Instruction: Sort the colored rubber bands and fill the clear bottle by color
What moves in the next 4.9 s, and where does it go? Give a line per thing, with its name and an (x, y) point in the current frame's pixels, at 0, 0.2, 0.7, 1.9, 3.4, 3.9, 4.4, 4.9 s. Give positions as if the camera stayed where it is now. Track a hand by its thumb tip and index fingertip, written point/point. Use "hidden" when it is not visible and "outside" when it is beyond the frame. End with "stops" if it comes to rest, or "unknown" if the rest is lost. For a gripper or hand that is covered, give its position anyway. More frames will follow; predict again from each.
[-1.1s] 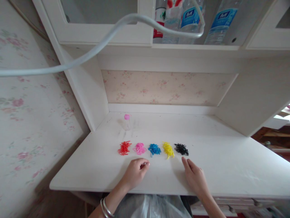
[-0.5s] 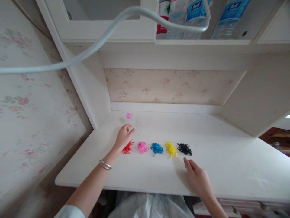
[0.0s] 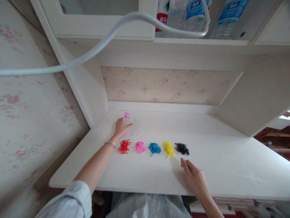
small clear bottle: (127, 122) (128, 122) (145, 124) (151, 126) stops
pink bottle cap: (127, 115) (128, 115) (147, 117) (152, 119) (152, 121) (153, 120) (166, 112) (177, 130)
left hand: (132, 124)/(125, 119) (131, 124)/(128, 121) (150, 128)/(144, 125) (154, 131)/(151, 127) (155, 133)/(153, 129) (155, 133)/(153, 129) (155, 134)/(151, 127) (157, 134)/(152, 128)
right hand: (182, 160)/(181, 168) (182, 160)/(181, 168) (177, 151)/(177, 159) (150, 121)/(149, 115) (154, 122)/(146, 121) (157, 120)/(151, 125) (164, 115)/(162, 113) (175, 131)/(177, 132)

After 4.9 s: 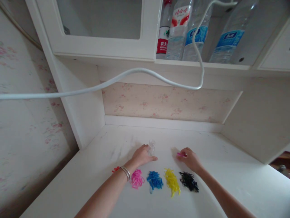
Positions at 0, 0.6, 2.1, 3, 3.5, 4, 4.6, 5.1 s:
pink rubber band: hidden hidden hidden (144, 151) (152, 137) (150, 154) stops
left hand: (157, 160)/(151, 151) (138, 161)/(137, 160) (132, 186)/(136, 186) (145, 155)/(147, 152) (152, 140)/(153, 138) (147, 143)/(149, 142) (129, 190)/(132, 184) (129, 193)/(131, 194)
right hand: (178, 156)/(181, 157) (180, 160)/(177, 156) (148, 205)/(145, 207) (148, 208)/(148, 212) (149, 208)/(149, 213) (149, 205)/(148, 208) (140, 187)/(141, 186) (144, 181)/(146, 185)

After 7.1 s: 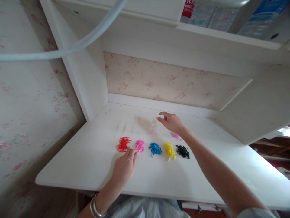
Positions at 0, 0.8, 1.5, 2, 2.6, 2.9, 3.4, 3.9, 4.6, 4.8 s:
small clear bottle: (153, 127) (150, 131) (151, 130) (149, 133) stops
pink rubber band: hidden hidden hidden hidden hidden hidden (143, 146) (154, 127) (151, 124) (152, 125)
left hand: (135, 154)/(136, 153) (136, 151)/(137, 152) (152, 120)/(153, 122) (153, 122)/(154, 124) (152, 121)/(153, 123) (145, 127)/(146, 129) (135, 143)/(137, 145) (133, 146)/(135, 149) (135, 138)/(136, 138) (134, 138)/(137, 135)
right hand: (159, 118)/(159, 115) (152, 130)/(153, 120) (152, 134)/(155, 123) (156, 136)/(160, 127) (146, 149)/(145, 150) (143, 151)/(144, 154) (145, 145)/(145, 150) (156, 131)/(153, 131) (154, 124)/(152, 125) (154, 124)/(153, 125)

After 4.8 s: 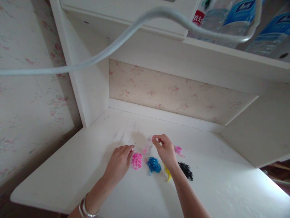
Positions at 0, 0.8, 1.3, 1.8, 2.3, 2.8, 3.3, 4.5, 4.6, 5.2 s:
pink rubber band: hidden hidden (136, 150) (147, 142) (155, 136) hidden hidden hidden hidden hidden
pink rubber band: hidden hidden hidden hidden hidden (149, 156) (158, 136) hidden hidden hidden
left hand: (131, 152)/(135, 148) (133, 153)/(135, 153) (135, 151)/(137, 151) (146, 143)/(146, 142) (154, 136)/(155, 136) (145, 143)/(147, 141) (132, 164)/(136, 163) (134, 160)/(136, 158) (134, 160)/(136, 158) (139, 156)/(140, 152)
right hand: (154, 138)/(152, 139) (147, 156)/(145, 156) (139, 171)/(139, 173) (141, 170)/(142, 173) (147, 163)/(144, 164) (153, 159)/(150, 158) (162, 138)/(158, 136) (151, 162)/(150, 165) (150, 163)/(150, 167) (155, 158)/(152, 158)

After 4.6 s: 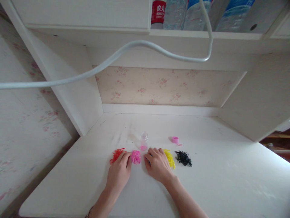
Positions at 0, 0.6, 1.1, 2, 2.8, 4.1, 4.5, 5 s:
pink rubber band: hidden (134, 150) (144, 132) hidden hidden hidden hidden hidden
pink rubber band: hidden hidden (149, 147) (152, 142) (143, 132) hidden hidden hidden
pink rubber band: hidden hidden hidden hidden hidden hidden (132, 157) (134, 145)
left hand: (130, 158)/(132, 155) (133, 153)/(135, 149) (143, 131)/(143, 130) (136, 148)/(137, 148) (130, 162)/(132, 164) (129, 158)/(133, 155) (131, 159)/(132, 158) (134, 145)/(133, 143)
right hand: (146, 157)/(147, 161) (149, 152)/(147, 152) (153, 150)/(149, 149) (156, 144)/(152, 143) (148, 131)/(145, 133) (141, 162)/(142, 165) stops

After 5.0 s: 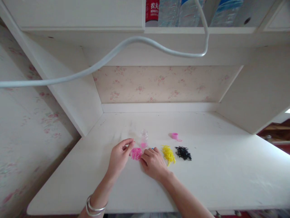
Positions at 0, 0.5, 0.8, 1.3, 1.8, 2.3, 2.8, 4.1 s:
pink rubber band: (135, 142) (144, 126) (146, 127) hidden hidden hidden hidden hidden
pink rubber band: hidden hidden hidden (143, 149) (148, 130) (142, 130) hidden hidden
left hand: (134, 142)/(134, 140) (143, 127)/(145, 125) (144, 127)/(146, 125) (135, 136)/(135, 133) (134, 150)/(135, 153) (132, 153)/(132, 157) (131, 152)/(134, 156) (135, 147)/(137, 148)
right hand: (142, 158)/(144, 162) (142, 155)/(143, 158) (143, 155)/(143, 158) (146, 150)/(143, 151) (150, 130)/(148, 131) (144, 129)/(143, 130) (145, 147)/(143, 148) (144, 159)/(143, 161)

